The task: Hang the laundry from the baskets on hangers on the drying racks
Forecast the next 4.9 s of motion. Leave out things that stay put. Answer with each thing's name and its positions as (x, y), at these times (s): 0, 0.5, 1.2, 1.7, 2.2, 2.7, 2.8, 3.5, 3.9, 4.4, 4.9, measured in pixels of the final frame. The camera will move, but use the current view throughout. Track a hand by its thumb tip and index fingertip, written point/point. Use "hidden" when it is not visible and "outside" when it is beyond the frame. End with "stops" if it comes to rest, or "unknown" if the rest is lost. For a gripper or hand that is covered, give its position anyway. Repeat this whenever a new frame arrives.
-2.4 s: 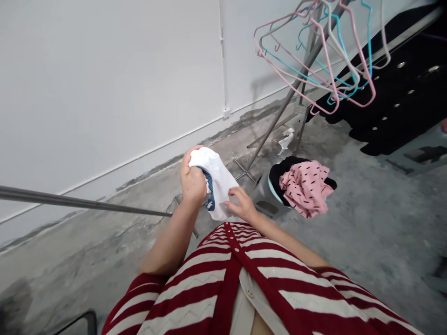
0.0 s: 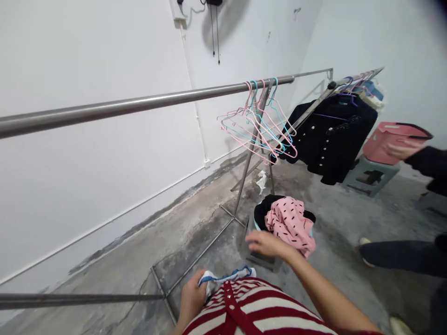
white top with blue trim: (222, 277) (209, 281) (209, 292) (208, 291) (217, 282) (205, 250) (202, 245) (222, 239) (217, 236) (228, 265) (212, 263)
white clothes hanger: (257, 130) (257, 130) (259, 130) (265, 130) (296, 214) (251, 264) (242, 255) (256, 240) (259, 240) (241, 246) (238, 231)
left hand: (204, 278)/(209, 275) (204, 282)/(210, 276) (203, 292)/(209, 283) (199, 290)/(207, 281) (205, 265)/(208, 258) (196, 231)/(198, 228) (200, 230)/(203, 224) (193, 235)/(180, 220) (189, 218)/(190, 205) (230, 243)/(227, 246) (218, 229)/(215, 231)
right hand: (253, 246)/(248, 243) (273, 179)/(270, 174) (265, 136)/(263, 136) (280, 152)/(277, 158) (301, 228)/(300, 217) (261, 251)/(261, 261) (253, 248)/(252, 258) (270, 231)/(265, 235) (277, 234)/(272, 238) (265, 251)/(260, 242) (296, 221)/(276, 220)

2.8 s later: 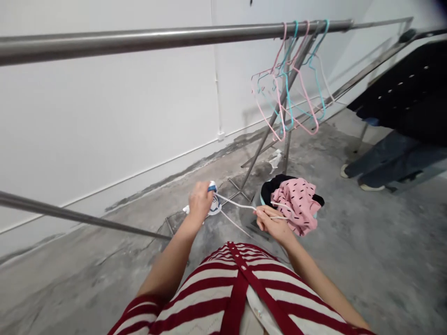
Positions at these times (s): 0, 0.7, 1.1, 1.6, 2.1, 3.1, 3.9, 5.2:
white top with blue trim: (210, 203) (229, 199) (225, 194) (231, 220) (218, 215) (223, 215) (219, 215) (228, 218)
white clothes hanger: (244, 216) (260, 206) (264, 206) (246, 208) (245, 196) (232, 197) (215, 198) (221, 206)
left hand: (209, 190)/(212, 186) (202, 192)/(192, 177) (201, 174)/(202, 163) (236, 202)/(233, 205) (226, 189)/(223, 191) (221, 190)/(219, 192) (200, 196)/(201, 196) (211, 210)/(213, 210)
right hand: (256, 211)/(254, 219) (277, 199)/(270, 203) (283, 203)/(276, 207) (267, 215)/(264, 208) (304, 196)/(284, 193) (253, 200)/(252, 201) (261, 205)/(255, 198) (250, 209)/(248, 209)

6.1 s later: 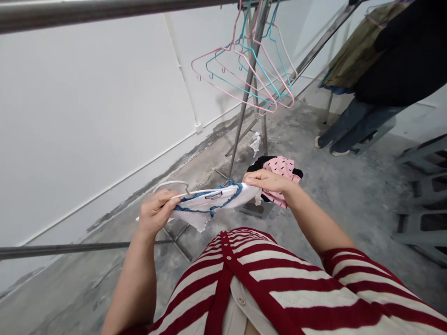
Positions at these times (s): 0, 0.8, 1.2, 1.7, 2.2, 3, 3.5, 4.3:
white top with blue trim: (208, 205) (211, 200) (210, 200) (215, 211) (202, 214) (145, 254) (2, 285) (55, 205)
white clothes hanger: (196, 195) (190, 192) (188, 191) (199, 196) (209, 181) (150, 198) (58, 160) outside
left hand: (177, 200)/(183, 198) (169, 195)/(173, 195) (168, 198)/(172, 198) (179, 203)/(184, 203) (145, 223)/(142, 209) (157, 245)/(149, 238) (150, 256)/(148, 248) (166, 269)/(168, 261)
right hand: (247, 182)/(248, 187) (260, 183)/(257, 175) (253, 178)/(252, 168) (250, 185)/(253, 190) (237, 183)/(243, 187) (162, 252)/(163, 241) outside/(27, 250) (140, 276)/(139, 273)

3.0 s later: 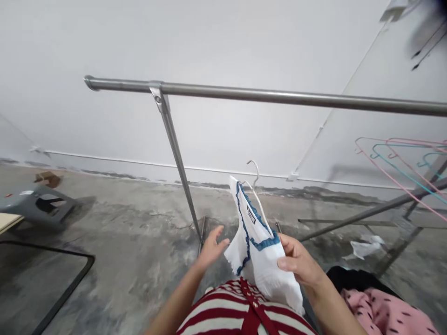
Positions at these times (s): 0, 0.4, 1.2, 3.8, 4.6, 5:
white top with blue trim: (257, 249) (233, 202) (302, 194) stops
white clothes hanger: (255, 205) (243, 149) (205, 140) stops
pink top with black dashes: (388, 315) (388, 315) (388, 315) outside (344, 272) (396, 299)
left hand: (226, 239)/(223, 227) (216, 240)/(215, 232) (212, 262)/(213, 256) (343, 316)/(336, 318) (301, 242)/(310, 235) (306, 296)/(307, 288)
right hand: (280, 267)/(271, 254) (248, 204)/(247, 195) (214, 250)/(212, 246) unknown

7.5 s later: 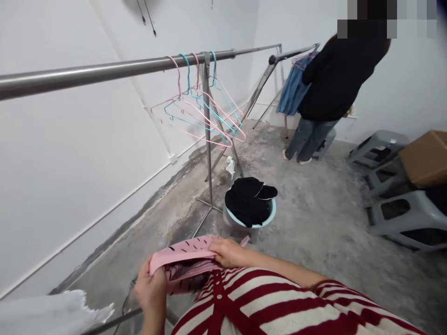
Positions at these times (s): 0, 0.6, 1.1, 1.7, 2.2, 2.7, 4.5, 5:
pink top with black dashes: (185, 262) (187, 275) (181, 296) (179, 310) (163, 271) (167, 241) (181, 253) (179, 257)
pink clothes hanger: (189, 119) (189, 119) (194, 143) (200, 169) (230, 231) (207, 232) (196, 231) (179, 232)
left hand: (160, 264)/(158, 253) (165, 278)/(168, 262) (157, 306)/(160, 288) (152, 302)/(157, 293) (136, 253)/(143, 247) (201, 238)/(201, 225) (159, 245)/(157, 240) (147, 253)/(144, 248)
right hand: (217, 255)/(212, 256) (218, 194)/(214, 189) unknown

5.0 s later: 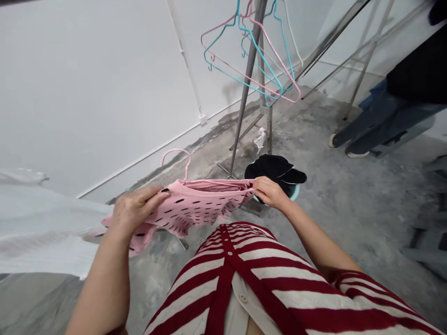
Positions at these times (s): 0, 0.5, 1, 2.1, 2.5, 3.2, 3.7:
pink top with black dashes: (192, 207) (213, 196) (213, 199) (222, 201) (221, 195) (205, 193) (221, 194)
pink clothes hanger: (196, 186) (186, 185) (176, 189) (205, 189) (241, 169) (237, 164) (238, 164)
left hand: (167, 195)/(165, 190) (170, 200)/(170, 198) (154, 199)/(152, 197) (181, 201)/(183, 201) (172, 200)/(166, 183) (116, 199)/(114, 195) (130, 209)/(125, 198)
right hand: (253, 191)/(251, 191) (247, 185)/(254, 161) (282, 169)/(279, 165) (258, 183)/(260, 182) (268, 171)/(267, 172) (262, 176)/(261, 173) (260, 171)/(259, 167)

